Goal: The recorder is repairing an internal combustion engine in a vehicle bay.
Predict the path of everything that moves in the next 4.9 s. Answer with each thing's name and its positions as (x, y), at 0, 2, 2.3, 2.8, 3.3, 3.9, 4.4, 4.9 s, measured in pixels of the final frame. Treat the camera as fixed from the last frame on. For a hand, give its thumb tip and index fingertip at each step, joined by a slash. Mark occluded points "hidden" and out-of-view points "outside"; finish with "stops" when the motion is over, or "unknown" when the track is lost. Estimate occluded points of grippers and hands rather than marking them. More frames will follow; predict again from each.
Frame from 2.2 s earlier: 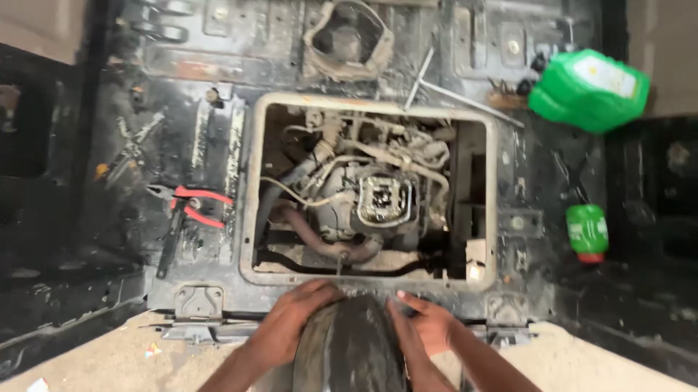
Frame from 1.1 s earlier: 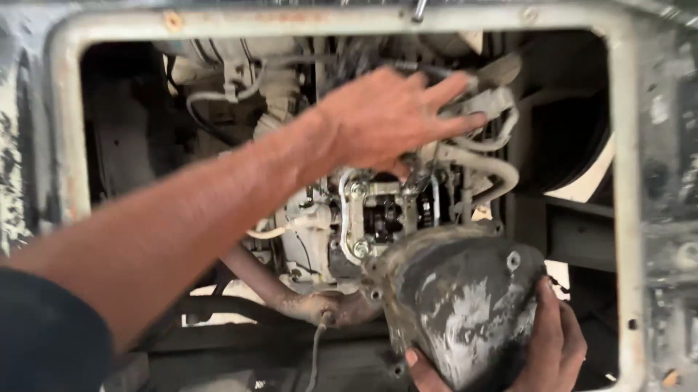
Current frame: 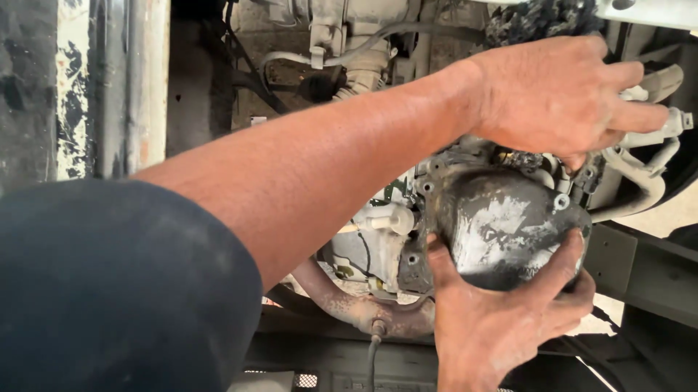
worn metal valve cover: (507, 229) (491, 239) stops
dark crumpled rag: (542, 20) outside (515, 299) (449, 384) (466, 310) (415, 351) hidden hidden
left hand: (570, 172)/(590, 128) outside/(448, 370) (442, 327)/(513, 207) (416, 272)/(503, 182) (429, 266)/(523, 182) outside/(373, 330) (260, 363)/(270, 348) (199, 314)/(200, 304)

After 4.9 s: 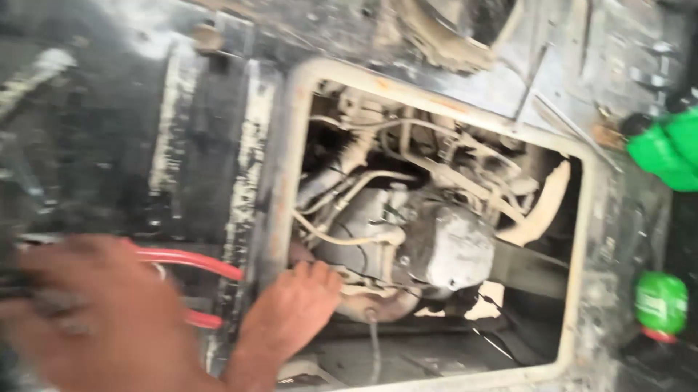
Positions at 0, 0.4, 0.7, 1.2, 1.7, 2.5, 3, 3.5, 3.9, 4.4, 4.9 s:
black oil filler cap: (16, 285) (489, 306) (484, 293) (479, 294) (482, 291) (486, 293) (489, 296) (486, 291) (484, 289) (493, 301) (492, 293)
left hand: (323, 297)/(320, 291) (340, 299)/(331, 291) (347, 303)/(337, 291) (348, 299)/(335, 291) (349, 300)/(334, 291) (350, 300)/(333, 289) (352, 299)/(335, 287) (354, 297)/(337, 285) (355, 295)/(335, 287) (356, 295)/(333, 291) (341, 287)/(323, 277)
right hand: (93, 358)/(107, 301) (477, 313)/(496, 295) (483, 303)/(491, 284) (466, 288)/(487, 300) (471, 297)/(491, 297) (476, 297)/(490, 290) (487, 310)/(488, 288) (477, 290)/(500, 297) (470, 311)/(495, 319) (483, 306)/(504, 302) (489, 305)/(504, 306)

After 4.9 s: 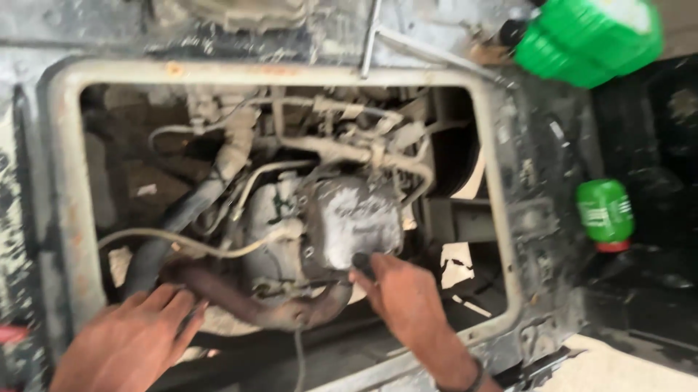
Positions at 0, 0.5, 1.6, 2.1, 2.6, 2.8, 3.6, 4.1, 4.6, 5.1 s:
dark crumpled rag: hidden hidden hidden hidden hidden hidden (326, 270) (198, 246) (160, 240) (161, 229)
black oil filler cap: (362, 262) (365, 264) (358, 264) (349, 268) (355, 271) stops
small metal bolt: hidden hidden hidden hidden hidden (467, 46) (357, 313) (339, 252) hidden hidden
left hand: (194, 317)/(171, 313) (193, 317)/(182, 301) (187, 332)/(170, 322) (175, 332)/(162, 316) (172, 347)/(168, 313) (162, 354)/(154, 319) (318, 277)/(296, 263) (207, 245)/(185, 244) (168, 246)/(146, 226) (164, 238)/(144, 220)
right hand: (359, 276)/(376, 271) (355, 267)/(375, 270) (351, 272)/(369, 274) (351, 262)/(360, 276) (445, 146)/(444, 163) (478, 41)/(482, 33) (337, 284)/(336, 288) (335, 257)/(332, 241) (302, 215)/(302, 201) (299, 214)/(296, 203)

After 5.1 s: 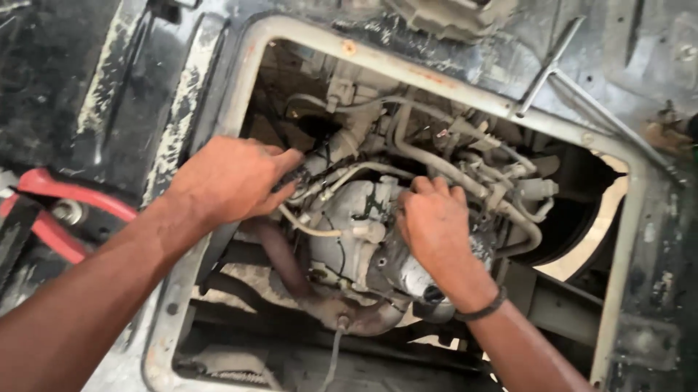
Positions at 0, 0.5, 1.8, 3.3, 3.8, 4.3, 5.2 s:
dark crumpled rag: (292, 177) (292, 174) (292, 178) (363, 269) hidden hidden (383, 375)
left hand: (292, 187)/(283, 165) (292, 186)/(292, 155) (290, 189)/(283, 164) (372, 278)/(367, 259) unknown
right hand: (402, 217)/(404, 206) (406, 222)/(407, 207) (400, 222)/(401, 209) (400, 217)/(410, 206) (475, 203)/(484, 180) (656, 110)/(662, 104) (489, 281)/(490, 274)

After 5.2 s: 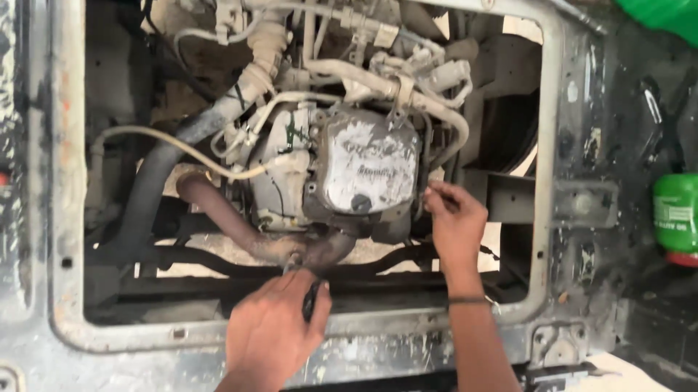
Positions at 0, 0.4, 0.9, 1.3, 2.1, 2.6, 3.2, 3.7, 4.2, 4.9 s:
small metal bolt: (430, 189) (413, 202) (416, 206) (416, 205) (413, 198) (414, 200) (410, 202) (410, 197) stops
right hand: (428, 193)/(430, 186) (410, 203)/(414, 194) (412, 211)/(409, 199) (416, 209)/(417, 184) (407, 202)/(414, 194) (410, 204)/(412, 192) (406, 204)/(411, 192) (407, 201)/(412, 192) (413, 198)/(411, 189) (413, 200)/(413, 186)

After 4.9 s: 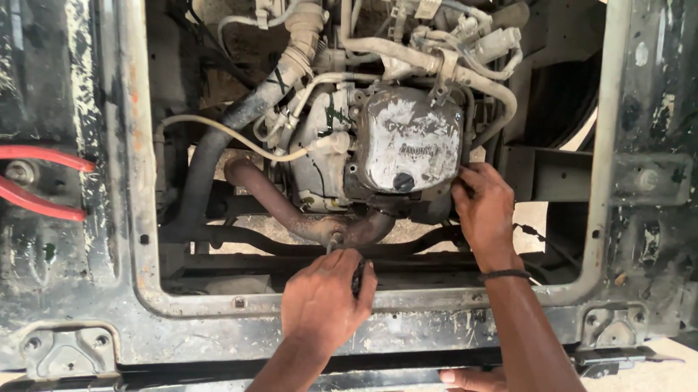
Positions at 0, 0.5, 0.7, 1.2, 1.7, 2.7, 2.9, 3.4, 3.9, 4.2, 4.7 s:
dark crumpled rag: (358, 279) (356, 277) (354, 277) (356, 277) (357, 276) hidden hidden hidden (435, 175) (436, 168) (431, 170)
small metal bolt: (457, 179) (454, 181) (455, 180) (454, 185) (460, 177) (475, 171) (475, 171) (469, 178) (456, 190) (460, 173) (466, 169)
left hand: (366, 265)/(351, 271) (366, 265)/(350, 271) (365, 264)/(349, 271) (367, 264)/(351, 270) (369, 262)/(353, 264) (435, 174)/(452, 157) (439, 173)/(458, 152) (436, 176)/(458, 151) (434, 182)/(440, 104) (429, 191)/(430, 102) (432, 188)/(428, 109)
right hand: (457, 183)/(456, 168) (452, 182)/(455, 169) (455, 182)/(457, 170) (447, 188)/(457, 172) (455, 181)/(457, 165) (477, 189)/(470, 165) (477, 184)/(473, 162) (467, 184)/(464, 168) (454, 191)/(458, 182) (463, 178)/(470, 161) (467, 177)/(469, 161)

